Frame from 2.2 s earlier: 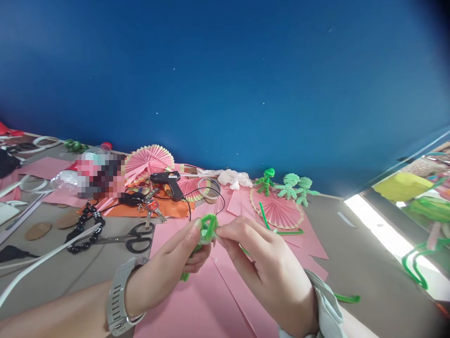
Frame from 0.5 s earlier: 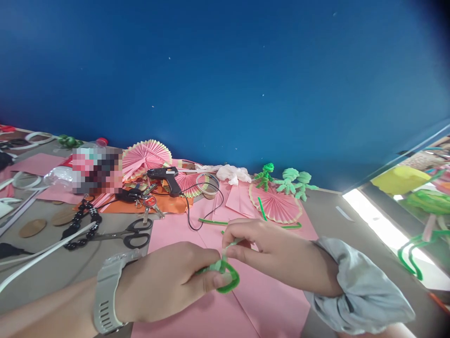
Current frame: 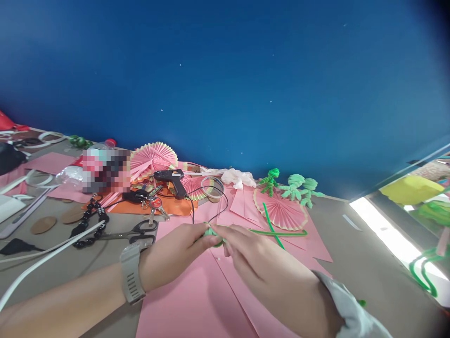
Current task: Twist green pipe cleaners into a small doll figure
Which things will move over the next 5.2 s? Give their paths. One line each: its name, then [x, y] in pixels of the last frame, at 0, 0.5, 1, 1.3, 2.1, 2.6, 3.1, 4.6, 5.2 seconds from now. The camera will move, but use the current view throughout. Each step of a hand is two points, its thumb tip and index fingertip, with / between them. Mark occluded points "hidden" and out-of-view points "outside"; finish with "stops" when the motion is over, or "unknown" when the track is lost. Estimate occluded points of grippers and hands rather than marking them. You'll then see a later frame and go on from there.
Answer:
green pipe cleaner doll figure: [212, 235] [206, 217] [204, 218] [205, 220] [222, 273] [216, 244] [203, 235] [222, 270] [209, 233]
left hand: [221, 233]/[221, 249] [210, 211]/[204, 231] [207, 207]/[198, 233] [201, 203]/[195, 238] [223, 252]/[208, 277] [217, 231]/[211, 252] [206, 221]/[196, 241] [232, 268]/[216, 288] [220, 233]/[216, 245]
right hand: [234, 246]/[211, 228] [225, 242]/[212, 225] [223, 243]/[207, 227] [227, 237]/[217, 234] [234, 247]/[241, 255] [231, 241]/[219, 242] [225, 250]/[203, 223] [236, 248]/[241, 263] [239, 253]/[214, 230]

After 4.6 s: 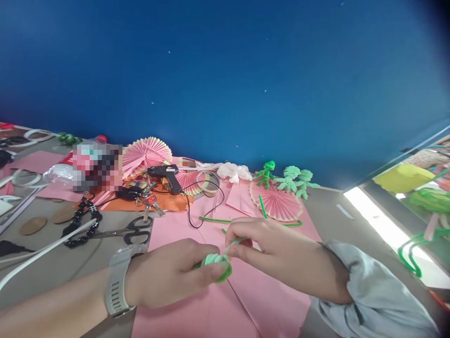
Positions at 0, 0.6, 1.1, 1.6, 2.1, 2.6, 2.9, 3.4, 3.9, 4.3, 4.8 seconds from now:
green pipe cleaner doll figure: [217, 264] [204, 227] [206, 227] [198, 221] [194, 223] [191, 219] [198, 229] [210, 243] [202, 226] [195, 221] [193, 228]
left hand: [226, 262]/[211, 281] [215, 228]/[211, 240] [205, 217]/[205, 238] [198, 202]/[201, 226] [193, 199]/[193, 228] [195, 205]/[191, 227] [199, 213]/[199, 233] [212, 241]/[217, 241] [208, 221]/[208, 239] [193, 202]/[189, 225] [195, 212]/[194, 229]
right hand: [230, 242]/[235, 257] [234, 247]/[209, 225] [227, 228]/[207, 218] [227, 238]/[200, 208] [217, 246]/[191, 218] [216, 229]/[208, 224] [213, 230]/[219, 240] [219, 229]/[219, 240] [223, 238]/[206, 223] [209, 249]/[188, 222] [213, 247]/[210, 247]

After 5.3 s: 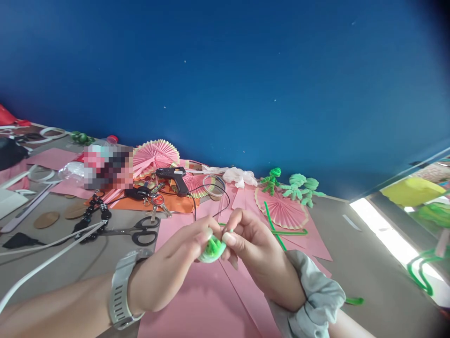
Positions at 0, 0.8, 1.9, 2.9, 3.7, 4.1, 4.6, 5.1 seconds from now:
green pipe cleaner doll figure: [211, 250] [208, 230] [220, 254] [211, 257] [207, 254] [207, 255] [211, 252] [216, 236]
left hand: [211, 229]/[221, 253] [223, 232]/[220, 241] unknown
right hand: [223, 228]/[231, 235] [225, 237]/[214, 229] [227, 264]/[228, 241] [226, 247]/[230, 243] [232, 258]/[223, 261] [227, 243]/[227, 248] [228, 254]/[225, 266] [222, 243]/[225, 247]

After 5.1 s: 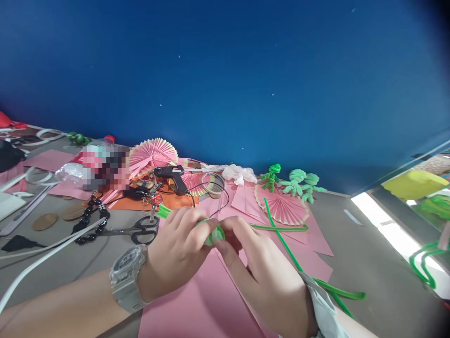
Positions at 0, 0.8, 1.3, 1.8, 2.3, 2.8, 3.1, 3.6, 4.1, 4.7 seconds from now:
green pipe cleaner doll figure: [213, 234] [218, 226] [215, 234] [208, 237] [213, 237] [205, 258] [215, 267] [216, 267] [219, 241] [217, 236]
left hand: [204, 230]/[217, 221] [215, 234]/[227, 213] [215, 221]/[219, 245] [212, 226]/[211, 239] [207, 231]/[214, 245] [201, 235]/[211, 259] [209, 251]/[219, 285] [228, 246]/[223, 276] [224, 237]/[231, 247] [215, 223]/[221, 244]
right hand: [220, 240]/[222, 245] [231, 223]/[235, 232] [228, 225]/[227, 232] [223, 236]/[220, 242] [219, 248]/[212, 251] [215, 257]/[222, 256] [215, 281]/[209, 251] [217, 275]/[212, 250] [227, 241]/[220, 229] [222, 236]/[216, 228]

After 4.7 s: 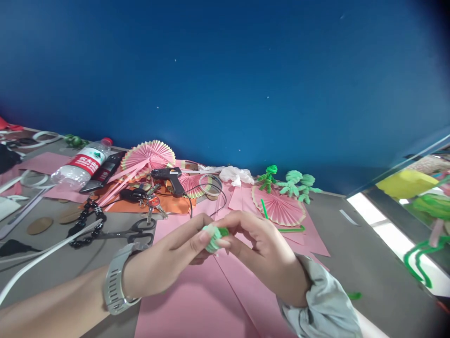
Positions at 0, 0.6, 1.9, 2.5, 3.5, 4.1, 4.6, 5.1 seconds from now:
green pipe cleaner doll figure: [213, 238] [214, 244] [212, 249] [212, 247] [209, 232] [210, 246] [214, 245] [207, 233]
left hand: [211, 225]/[217, 246] [215, 241]/[222, 259] [214, 249]/[212, 258] [210, 249]/[221, 255] [219, 248]/[220, 229] [233, 295]/[227, 255] [213, 243]/[236, 218] [203, 220]/[221, 215]
right hand: [218, 238]/[212, 230] [226, 241]/[223, 235] [223, 239]/[220, 243] [221, 236]/[220, 243] [213, 238]/[212, 226] [209, 255]/[214, 241] [210, 259]/[208, 239] [206, 245]/[207, 218]

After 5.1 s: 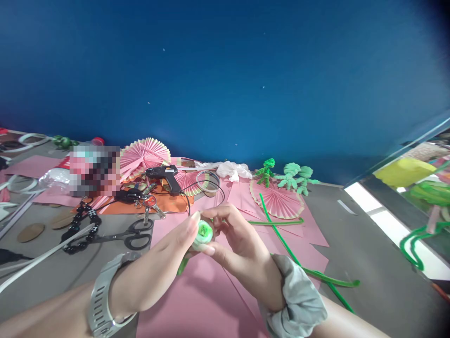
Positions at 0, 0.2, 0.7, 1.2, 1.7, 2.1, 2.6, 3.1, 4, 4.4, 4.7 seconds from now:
green pipe cleaner doll figure: [202, 234] [206, 237] [205, 229] [203, 235] [218, 226] [216, 219] [219, 229] [222, 228] [217, 225] [224, 232] [230, 232]
left hand: [198, 221]/[217, 214] [206, 226]/[220, 224] [212, 208]/[223, 221] [207, 212]/[207, 237] [212, 235]/[216, 257] [209, 226]/[208, 237] [208, 238]/[217, 228] [209, 234]/[219, 239] [202, 233]/[211, 242] [204, 238]/[208, 249] [208, 238]/[209, 250]
right hand: [201, 247]/[202, 218] [197, 247]/[204, 235] [205, 223]/[211, 221] [198, 246]/[206, 229] [218, 232]/[208, 215] [227, 212]/[211, 207] [229, 215]/[211, 222] [230, 219]/[213, 222] [227, 218]/[215, 222] [210, 244]/[212, 229] [215, 240]/[221, 230]

